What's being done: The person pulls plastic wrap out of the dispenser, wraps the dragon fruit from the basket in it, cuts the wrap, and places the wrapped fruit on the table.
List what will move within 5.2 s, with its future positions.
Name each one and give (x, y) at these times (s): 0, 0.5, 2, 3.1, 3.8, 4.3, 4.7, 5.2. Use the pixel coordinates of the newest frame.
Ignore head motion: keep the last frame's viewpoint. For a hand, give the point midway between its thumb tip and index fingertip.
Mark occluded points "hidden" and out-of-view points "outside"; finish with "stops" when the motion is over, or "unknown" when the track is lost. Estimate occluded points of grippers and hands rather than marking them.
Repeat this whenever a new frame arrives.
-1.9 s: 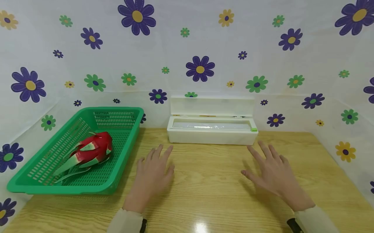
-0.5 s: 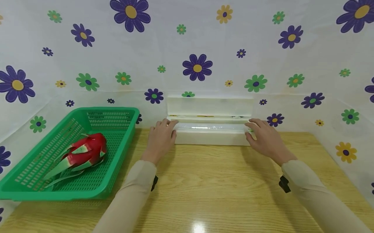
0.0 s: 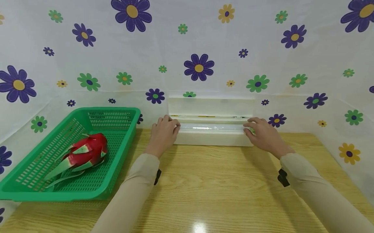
left hand: (175, 126) (174, 121) (174, 119) (174, 115) (173, 116) (174, 116) (172, 117) (171, 114)
right hand: (234, 128) (234, 129) (233, 127) (235, 123) (236, 119) (234, 120) (237, 121) (239, 118)

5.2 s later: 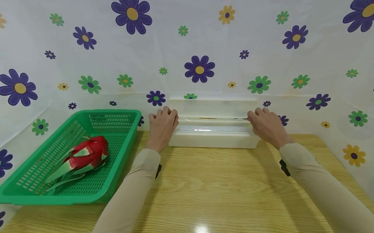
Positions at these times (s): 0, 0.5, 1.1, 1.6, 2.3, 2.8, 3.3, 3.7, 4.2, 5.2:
left hand: (172, 116) (171, 119) (172, 115) (172, 114) (175, 118) (172, 116) (171, 112) (170, 110) (169, 109) (168, 106)
right hand: (241, 119) (246, 119) (245, 116) (242, 112) (237, 119) (243, 120) (244, 116) (245, 113) (246, 112) (249, 107)

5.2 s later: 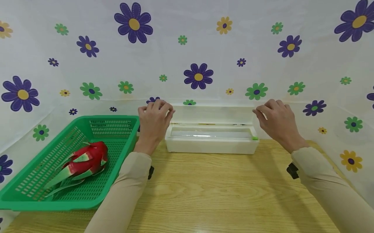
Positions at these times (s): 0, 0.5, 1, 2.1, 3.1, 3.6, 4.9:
clear plastic wrap: (213, 123) (213, 122) (213, 121) (213, 118) (213, 115) (214, 112) (214, 108)
left hand: (168, 111) (168, 109) (168, 107) (167, 102) (166, 96) (165, 93) (162, 84)
right hand: (247, 112) (248, 111) (249, 109) (251, 102) (253, 96) (254, 92) (256, 82)

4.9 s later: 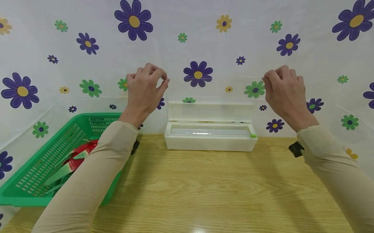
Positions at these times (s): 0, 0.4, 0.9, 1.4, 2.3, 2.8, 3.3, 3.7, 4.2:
clear plastic wrap: (213, 106) (213, 105) (213, 103) (214, 102) (213, 100) (214, 99) (214, 98) (214, 97) (214, 95)
left hand: (162, 82) (162, 79) (161, 76) (161, 74) (160, 71) (160, 70) (158, 68) (158, 66) (157, 62)
right hand: (255, 80) (256, 78) (256, 75) (258, 72) (259, 70) (260, 68) (261, 66) (262, 64) (264, 60)

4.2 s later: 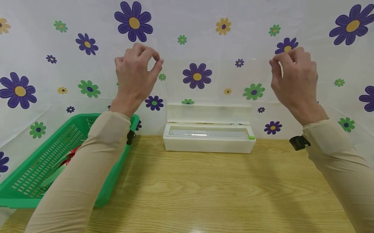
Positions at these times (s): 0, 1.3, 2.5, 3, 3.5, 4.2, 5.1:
clear plastic wrap: (213, 96) (213, 93) (213, 89) (217, 93) (218, 95) (220, 106) (216, 122)
left hand: (157, 63) (153, 56) (148, 51) (146, 58) (146, 61) (147, 80) (154, 104)
right hand: (262, 63) (266, 55) (274, 48) (285, 56) (287, 61) (285, 83) (270, 102)

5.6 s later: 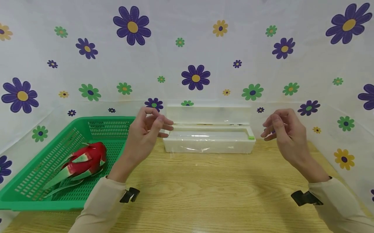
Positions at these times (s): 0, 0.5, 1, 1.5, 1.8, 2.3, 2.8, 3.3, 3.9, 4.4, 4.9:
clear plastic wrap: (214, 134) (213, 142) (213, 147) (213, 151) (214, 156) (214, 166) (215, 175) (214, 179) (214, 183) stops
left hand: (158, 118) (164, 130) (165, 135) (166, 142) (165, 151) (169, 174) (173, 192) (170, 206) (170, 210) (164, 208) (163, 200)
right hand: (261, 118) (254, 130) (252, 135) (255, 143) (255, 153) (255, 171) (246, 189) (247, 205) (248, 214) (253, 211) (253, 193)

